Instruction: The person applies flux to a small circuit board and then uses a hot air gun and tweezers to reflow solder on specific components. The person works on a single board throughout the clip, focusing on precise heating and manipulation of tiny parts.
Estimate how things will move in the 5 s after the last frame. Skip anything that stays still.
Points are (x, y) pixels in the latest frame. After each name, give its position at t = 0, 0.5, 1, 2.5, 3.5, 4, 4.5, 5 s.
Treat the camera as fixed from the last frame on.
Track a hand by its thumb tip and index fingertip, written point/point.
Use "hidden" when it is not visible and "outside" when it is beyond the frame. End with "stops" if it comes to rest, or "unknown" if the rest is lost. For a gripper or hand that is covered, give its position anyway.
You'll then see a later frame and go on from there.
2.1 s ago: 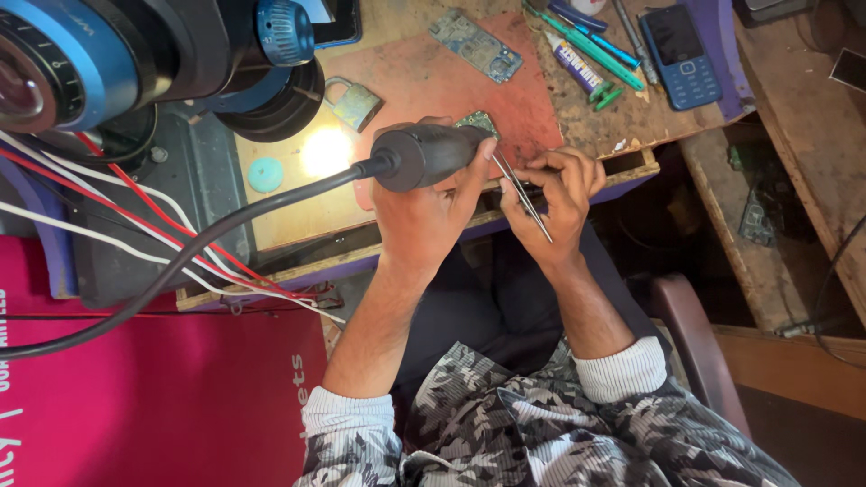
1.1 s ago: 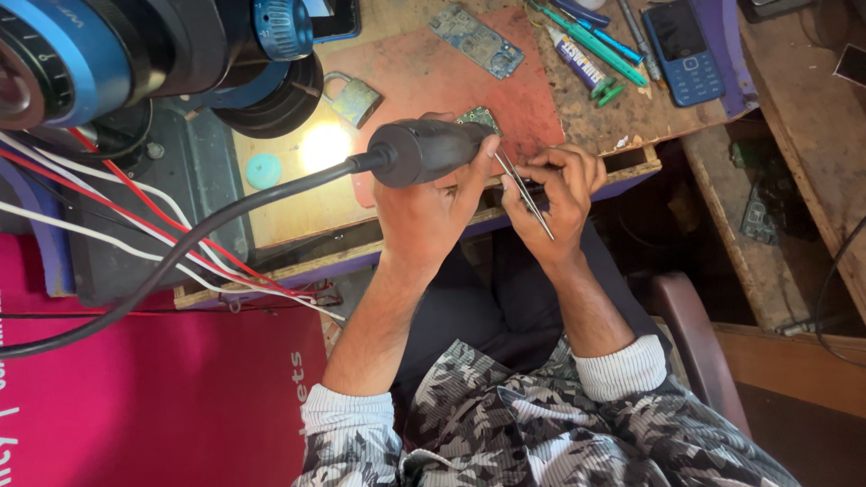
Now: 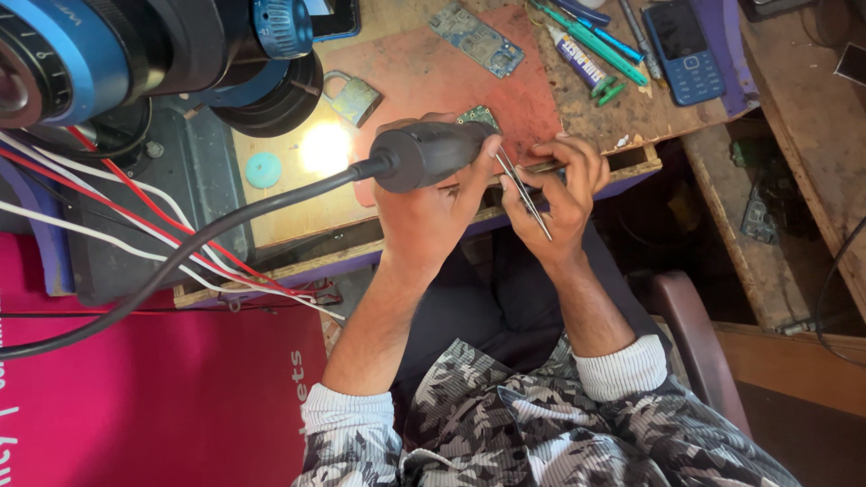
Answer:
left hand: (496, 145)/(470, 137) (491, 144)/(465, 136) (498, 145)/(473, 138) (496, 143)/(466, 136) (495, 146)/(469, 136) (495, 142)/(467, 135) (500, 144)/(458, 125) (495, 140)/(453, 121)

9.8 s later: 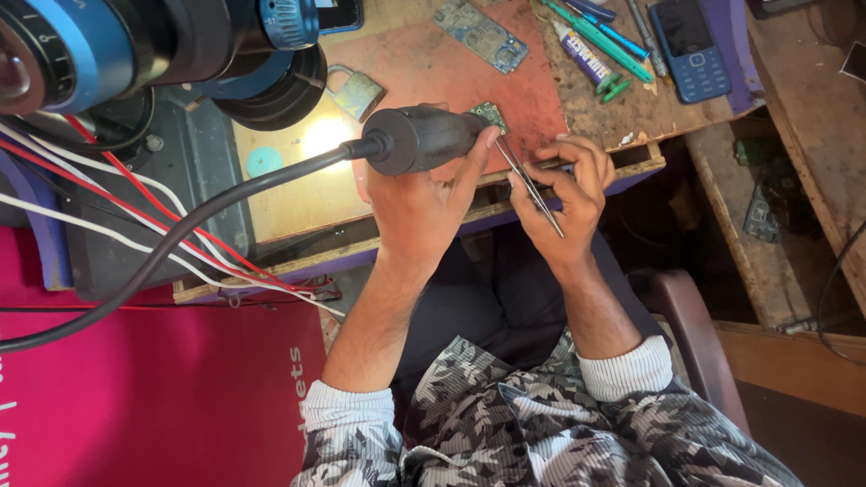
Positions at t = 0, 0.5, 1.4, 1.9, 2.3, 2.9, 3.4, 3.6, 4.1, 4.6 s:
black hot air gun: (422, 139) (428, 140) (430, 144) (386, 155) (377, 157) (400, 151) (412, 147) (427, 144) stops
metal tweezers: (530, 188) (532, 190) (532, 190) (572, 192) (565, 185) (534, 177) stops
left hand: (492, 135)/(442, 115) (497, 139)/(450, 118) (501, 140)/(461, 126) (471, 137)/(434, 126) (467, 140)/(432, 126) (481, 138)/(439, 121) (492, 138)/(456, 123) (501, 139)/(470, 124) (499, 137)/(470, 123) (498, 134)/(463, 121)
right hand: (510, 181)/(527, 172) (510, 180)/(528, 174) (511, 180)/(527, 175) (551, 174)/(566, 173) (546, 170)/(562, 168) (512, 169)/(528, 156) (510, 170)/(525, 162) stops

